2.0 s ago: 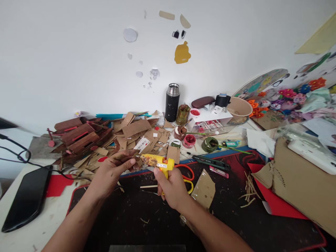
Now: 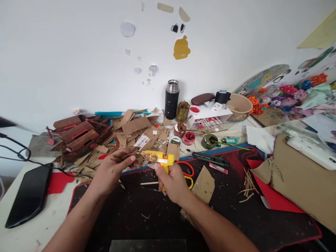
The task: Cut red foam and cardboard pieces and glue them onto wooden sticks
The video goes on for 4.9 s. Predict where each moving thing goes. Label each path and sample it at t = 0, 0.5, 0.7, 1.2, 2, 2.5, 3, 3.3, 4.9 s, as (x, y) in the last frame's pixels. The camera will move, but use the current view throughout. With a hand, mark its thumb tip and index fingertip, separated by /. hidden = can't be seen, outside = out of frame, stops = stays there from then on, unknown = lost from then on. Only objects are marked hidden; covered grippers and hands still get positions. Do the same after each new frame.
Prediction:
yellow hot glue gun: (160, 160) (159, 161) (161, 158) (160, 159) (159, 160) (160, 159) (160, 159) (159, 159) (81, 213)
small brown cardboard piece: (137, 159) (136, 158) (136, 155) (136, 155) (135, 155) (137, 155) (137, 155) (137, 154) (74, 164)
left hand: (140, 157)/(136, 153) (139, 156)/(136, 155) (138, 155)/(136, 154) (140, 157)/(137, 153) (139, 155)/(135, 155) (140, 156)/(136, 156) (140, 156)/(136, 156) (140, 155)/(135, 156) (76, 170)/(72, 155)
right hand: (152, 163)/(159, 184) (152, 163)/(158, 184) (154, 161)/(160, 182) (153, 162)/(159, 182) (152, 163)/(159, 183) (152, 163)/(160, 183) (153, 163)/(159, 182) (152, 164)/(160, 183) (62, 233)/(78, 240)

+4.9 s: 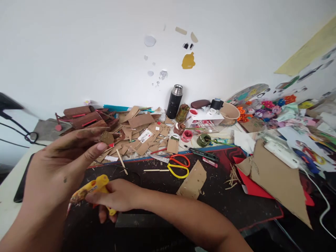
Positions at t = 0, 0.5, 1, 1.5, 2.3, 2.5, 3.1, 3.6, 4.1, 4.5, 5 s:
yellow hot glue gun: (96, 188) (100, 188) (117, 192) stops
small brown cardboard piece: (107, 139) (116, 153) (127, 152) (132, 149) (140, 139) (138, 137) (138, 139) (143, 142) (152, 153) (154, 153) (154, 155)
short wooden stick: (152, 170) (152, 170) (152, 169) (148, 164) (150, 148) (147, 145) (152, 143) (156, 147) (161, 148) (158, 151) (159, 151)
flat metal ruler: (143, 220) (158, 223) (157, 219) stops
left hand: (111, 142)/(103, 132) (118, 156)/(114, 148) (128, 156)/(125, 151) (135, 153)/(132, 154) (142, 139)/(140, 138) (140, 138)/(138, 138) (139, 139)/(136, 138) (145, 143)/(142, 142) (154, 152)/(151, 151) (156, 153)/(153, 153) (157, 154)/(154, 154)
right hand: (80, 201)/(92, 210) (93, 198)/(109, 194) (151, 172)/(155, 169) (151, 167)/(153, 168) (148, 144)/(151, 147) (147, 143)/(149, 146) (155, 143)/(152, 144) (160, 137)/(159, 144) (164, 135)/(163, 145) (161, 137)/(161, 148) (161, 137)/(161, 147)

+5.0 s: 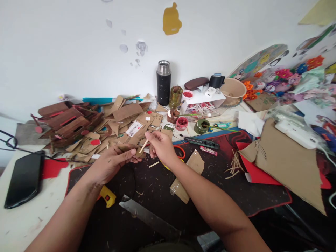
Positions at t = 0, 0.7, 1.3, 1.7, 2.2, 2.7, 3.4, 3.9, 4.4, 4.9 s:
short wooden stick: (144, 146) (145, 146) (145, 147) (145, 147) (144, 147) (140, 140) (143, 143) stops
left hand: (140, 152)/(141, 150) (140, 152)/(141, 152) (143, 153)/(143, 152) (146, 156)/(143, 153) (147, 157)/(143, 154) (142, 151)/(139, 151) stops

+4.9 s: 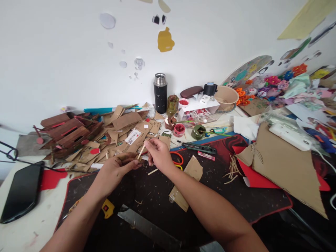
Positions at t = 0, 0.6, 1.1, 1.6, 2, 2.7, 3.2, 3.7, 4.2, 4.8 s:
small brown cardboard piece: (138, 160) (138, 159) (138, 159) (138, 159) (130, 154) (127, 152) stops
short wooden stick: (141, 151) (141, 151) (142, 151) (141, 151) (134, 146) (137, 149) (138, 148) (137, 149) stops
left hand: (142, 160)/(141, 160) (143, 160)/(141, 159) (143, 160)/(140, 158) (143, 160)/(141, 158) (134, 154)/(132, 151) (127, 154)/(130, 151) (130, 154)/(127, 145) (129, 154)/(127, 147) (128, 155)/(128, 149) (128, 153)/(127, 145)
right hand: (143, 140)/(146, 147) (143, 140)/(146, 147) (143, 140)/(146, 147) (143, 140)/(146, 148) (146, 138)/(146, 146) (142, 141)/(144, 150) (140, 143)/(144, 150) (139, 144)/(143, 151) stops

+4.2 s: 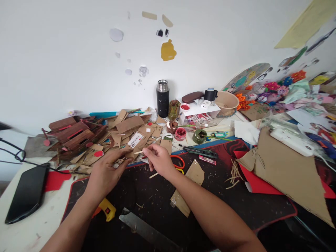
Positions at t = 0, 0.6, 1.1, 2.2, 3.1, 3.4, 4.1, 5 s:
small brown cardboard piece: (130, 154) (129, 153) (131, 153) (126, 150) (136, 152) (136, 152) (130, 148) (158, 167)
short wooden stick: (139, 153) (138, 153) (140, 150) (133, 158) (137, 164) (137, 163) (132, 160) (158, 181)
left hand: (131, 158)/(131, 152) (131, 156)/(130, 148) (135, 158)/(131, 160) (135, 154)/(133, 160) (143, 160)/(138, 169) (142, 162)/(140, 168) (137, 162)/(136, 163) (165, 185)/(160, 186)
right hand: (141, 149)/(145, 154) (140, 149)/(144, 155) (143, 146)/(146, 154) (131, 159)/(136, 164) (140, 149)/(142, 156) (141, 148)/(143, 155) (175, 142)/(176, 149) (174, 155)/(173, 163)

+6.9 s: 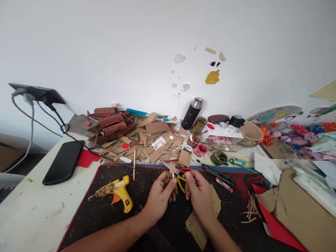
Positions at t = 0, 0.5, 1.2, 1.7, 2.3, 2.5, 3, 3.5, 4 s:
small brown cardboard piece: (173, 169) (165, 164) (169, 165) (175, 168) (167, 162) (168, 163) (164, 158) (167, 160) (167, 158)
short wooden stick: (173, 176) (168, 173) (171, 173) (176, 177) (169, 170) (170, 171) (166, 166) stops
left hand: (179, 177)/(174, 185) (174, 173)/(172, 178) (177, 173)/(174, 181) (182, 178)/(177, 186) (176, 170)/(171, 178) (176, 172)/(172, 179) (173, 166)/(169, 173) (175, 168)/(172, 176) (175, 168)/(170, 175)
right hand: (185, 171)/(183, 180) (184, 151)/(183, 160) (185, 152)/(184, 163) (188, 152)/(185, 161) (187, 154)/(184, 162) (185, 154)/(183, 163) (184, 155)/(181, 165) (182, 156)/(179, 164) (182, 154)/(178, 163)

